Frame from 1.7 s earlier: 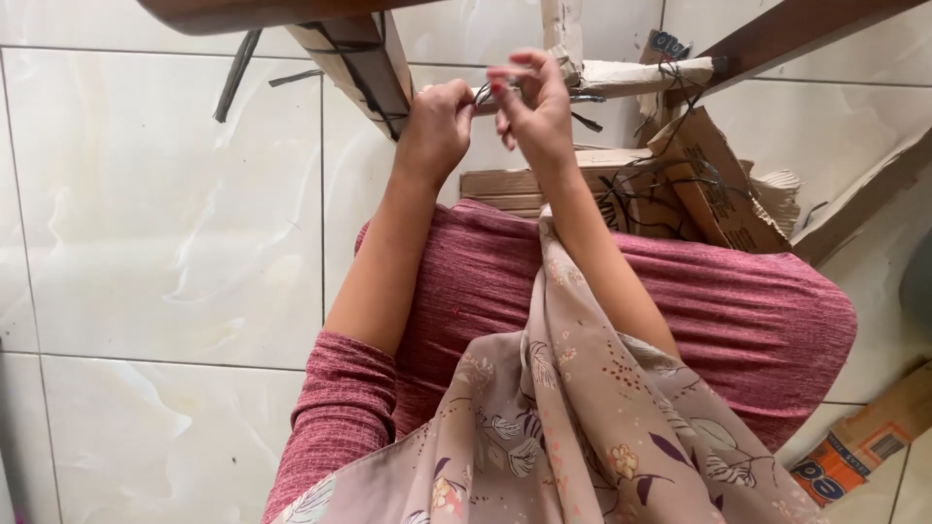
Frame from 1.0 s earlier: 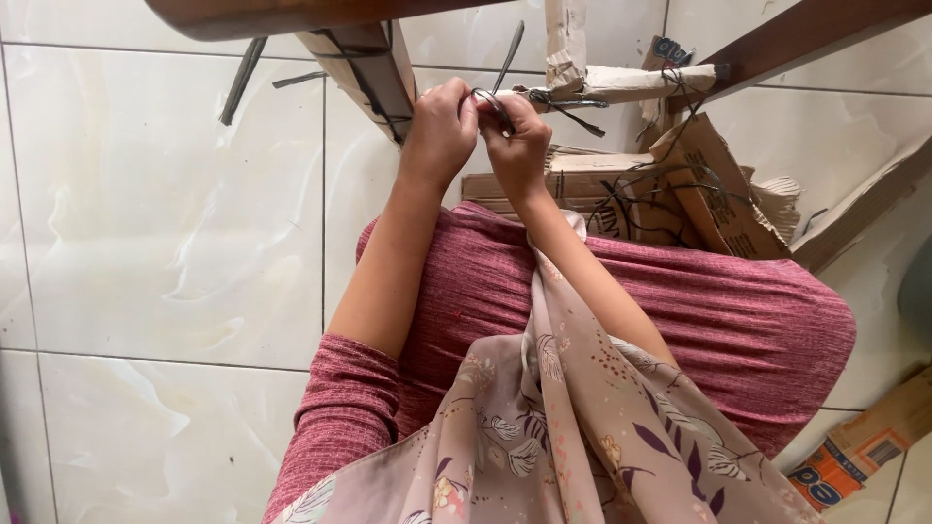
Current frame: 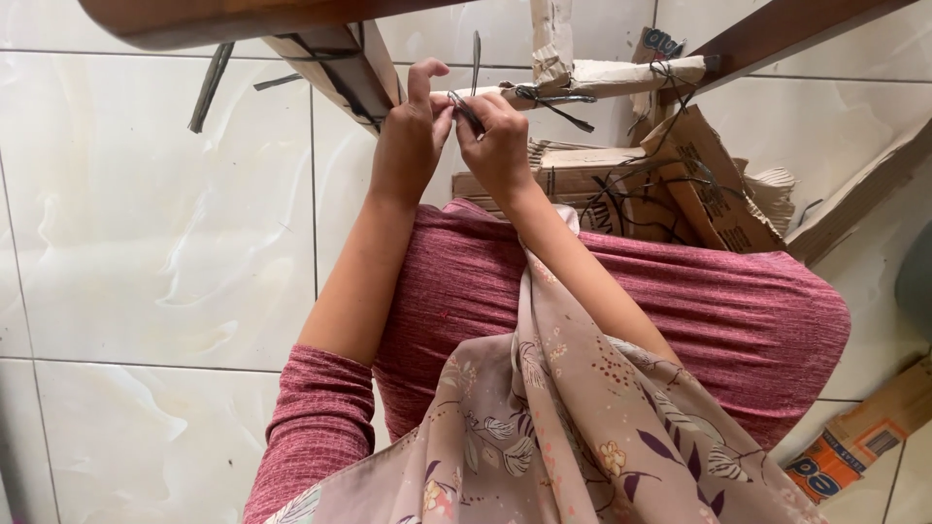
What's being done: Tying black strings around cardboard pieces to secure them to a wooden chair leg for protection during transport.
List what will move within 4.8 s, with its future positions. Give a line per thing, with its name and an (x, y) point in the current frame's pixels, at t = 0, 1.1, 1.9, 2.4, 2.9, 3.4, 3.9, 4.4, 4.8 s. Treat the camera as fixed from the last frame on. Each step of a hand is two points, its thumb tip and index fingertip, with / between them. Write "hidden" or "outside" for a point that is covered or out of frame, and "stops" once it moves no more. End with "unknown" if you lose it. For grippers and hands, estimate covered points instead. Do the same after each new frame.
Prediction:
black string: (466, 102) (462, 96) (457, 140) (451, 124) stops
left hand: (450, 111)/(444, 76) (449, 112)/(444, 95) (432, 95)/(448, 91) (555, 207)/(577, 201) (600, 240)/(615, 243) (602, 235)/(620, 236) (631, 254)/(650, 257) (759, 228)/(779, 220) (762, 210)/(760, 207)
right hand: (460, 110)/(455, 107) (456, 112)/(451, 107) (483, 183)/(466, 183) (619, 230)/(617, 221) (651, 186)/(655, 176) (644, 195)/(636, 177) (725, 233)/(726, 216) (757, 226)/(748, 228) (805, 216)/(802, 218)

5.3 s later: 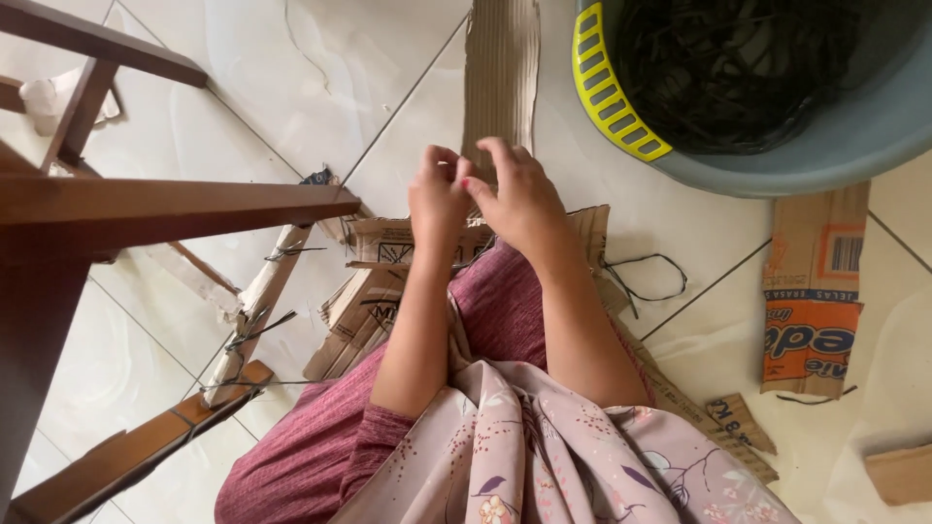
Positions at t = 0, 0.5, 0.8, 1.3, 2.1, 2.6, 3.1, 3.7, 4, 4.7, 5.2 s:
long corrugated cardboard strip: (501, 84) (384, 183) (289, 250) (293, 277) (268, 279) (291, 219) (265, 218) (253, 200) (245, 201) (259, 202) (224, 226)
left hand: (467, 164)/(460, 165) (312, 268)/(304, 246) (200, 348)/(203, 322) (291, 320)/(228, 269) (298, 277)/(271, 267) (265, 268)/(239, 257) (362, 274)/(343, 258) (378, 292)/(380, 250) (374, 285)/(355, 247) (397, 292)/(401, 297) (295, 282)/(289, 272)
right hand: (467, 186)/(482, 148) (421, 211)/(404, 210) (341, 218)/(309, 228) (270, 328)/(262, 293) (274, 291)/(253, 284) (266, 240)/(257, 228) (277, 219)/(275, 218) (295, 229)/(281, 186) (275, 241)/(280, 171) (298, 233)/(291, 184) (280, 239)/(273, 195)

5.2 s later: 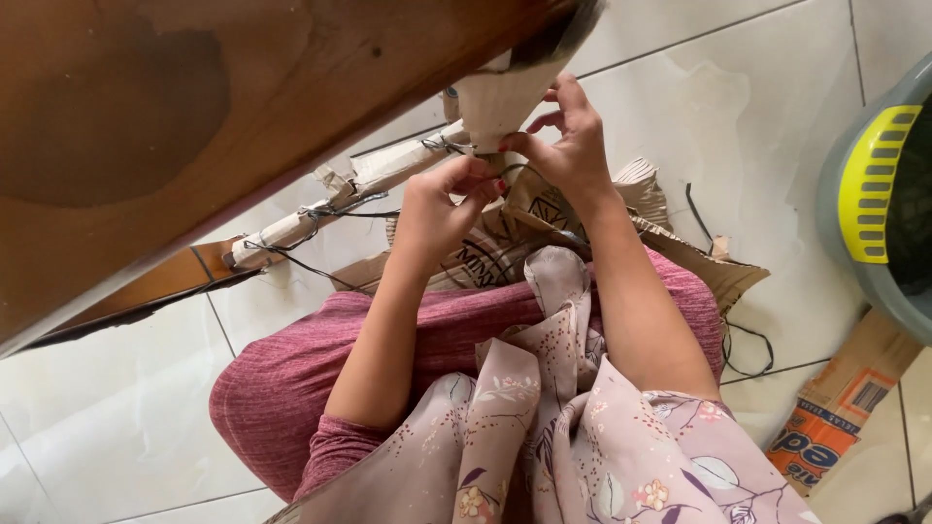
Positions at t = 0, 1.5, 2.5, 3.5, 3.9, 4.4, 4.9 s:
long corrugated cardboard strip: (510, 90) (530, 65) stops
black string: (510, 170) (507, 146) (464, 93) (425, 64) (448, 76) (440, 78) (443, 67)
left hand: (496, 191)/(499, 177) (517, 158)/(499, 122) (488, 143)/(474, 126) (490, 121)/(411, 36) (497, 110)/(460, 68) (500, 114)/(447, 98) (505, 112)/(464, 68)
right hand: (498, 135)/(527, 84) (528, 163)/(509, 167) (558, 68)/(538, 65) (545, 75)/(522, 79) (542, 85)/(518, 61) (540, 62)/(517, 82) (540, 64)/(518, 81)

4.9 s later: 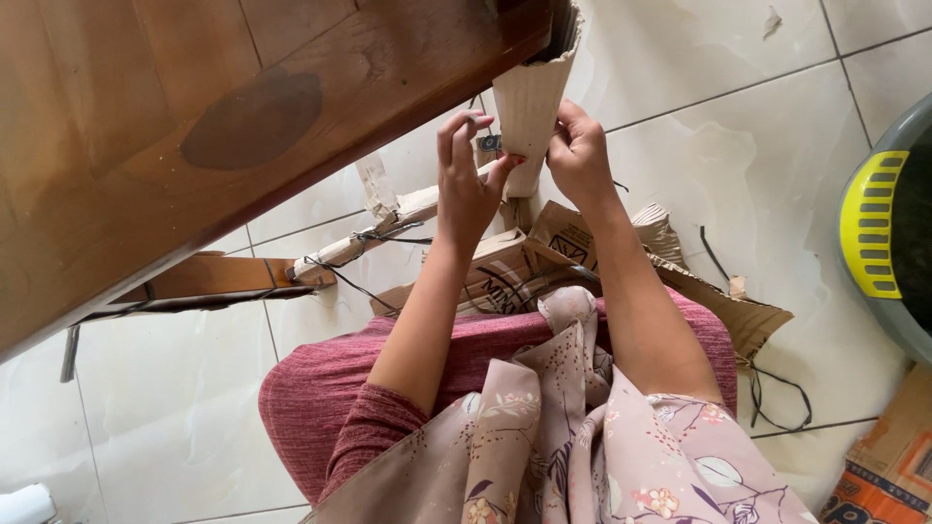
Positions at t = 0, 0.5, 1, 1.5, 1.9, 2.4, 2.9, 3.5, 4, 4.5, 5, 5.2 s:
long corrugated cardboard strip: (530, 105) (518, 113) (510, 115) (513, 104) (516, 109) (515, 109) (526, 107) stops
black string: (473, 119) (486, 155) (467, 174) (514, 182) (512, 186) (524, 172) (534, 160) (533, 161) (523, 187) (519, 171) (547, 157) (548, 161)
left hand: (522, 154)/(489, 121) (510, 160)/(483, 164) (466, 168)/(460, 151) (511, 189)/(530, 183) (492, 195)/(512, 188) (511, 202)/(532, 197) (560, 199)/(581, 191) (522, 174)/(533, 172) (496, 178)/(506, 186) (510, 177)/(523, 184) (529, 155)/(542, 157) (535, 161)/(538, 169)
right hand: (549, 116)/(531, 129) (541, 164)/(533, 135) (510, 166)/(528, 142) (503, 150)/(547, 113) (501, 154)/(541, 113) (493, 147)/(546, 107) (525, 156)/(531, 163) (552, 161)/(537, 184) (526, 184)/(543, 159) (511, 160)/(526, 158) (525, 186)/(531, 184) (516, 193)/(523, 185)

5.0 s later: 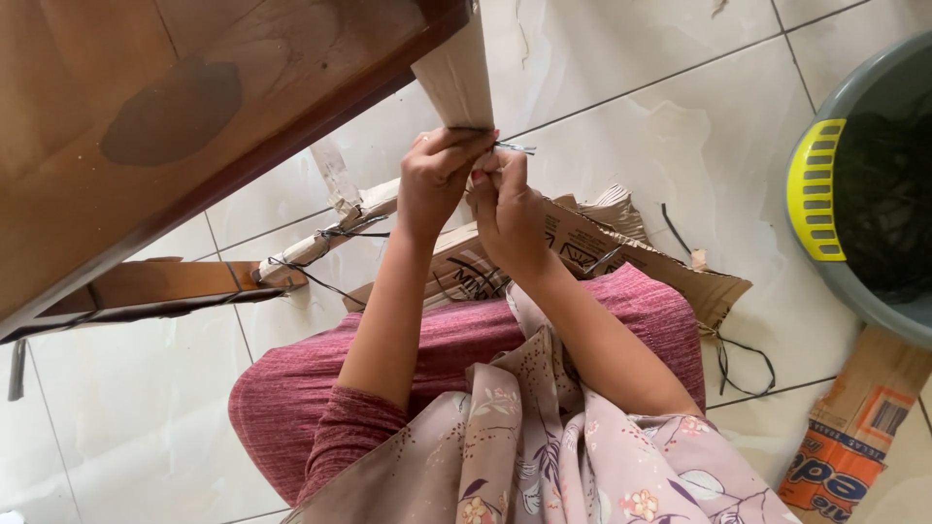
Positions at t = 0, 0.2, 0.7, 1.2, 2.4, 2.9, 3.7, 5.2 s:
black string: (498, 144) (498, 148) (487, 126) (485, 144) (467, 150) (477, 159) (478, 139) (484, 134)
left hand: (480, 142)/(493, 143) (486, 148)/(489, 156) (485, 140)/(483, 156) (472, 136)/(474, 137) (456, 178)/(465, 169) (434, 187)/(444, 183) (486, 173)/(469, 154) (481, 140)/(484, 137)
right hand: (478, 174)/(485, 171) (469, 181)/(475, 173) (494, 143)/(494, 150) (492, 150)/(486, 156) (487, 153)/(481, 158) (500, 154)/(499, 156) (500, 118)/(507, 116) (499, 135)/(495, 133)

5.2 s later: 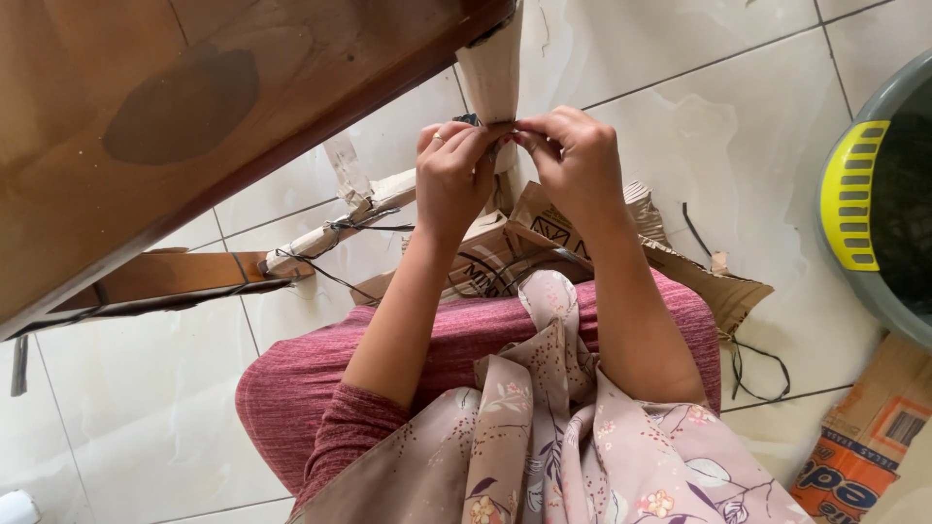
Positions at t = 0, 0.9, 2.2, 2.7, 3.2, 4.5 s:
black string: hidden hidden hidden (505, 269) (457, 221) (489, 237)
left hand: (500, 132)/(504, 130) (501, 165)/(515, 147) (470, 193)/(442, 170) (505, 326)/(506, 319) (502, 315)/(496, 308) (466, 246)/(478, 261)
right hand: (520, 128)/(516, 125) (524, 128)/(512, 129) (538, 142)/(550, 129) (523, 258)/(518, 252) (488, 247)/(492, 243) (515, 250)/(517, 254)

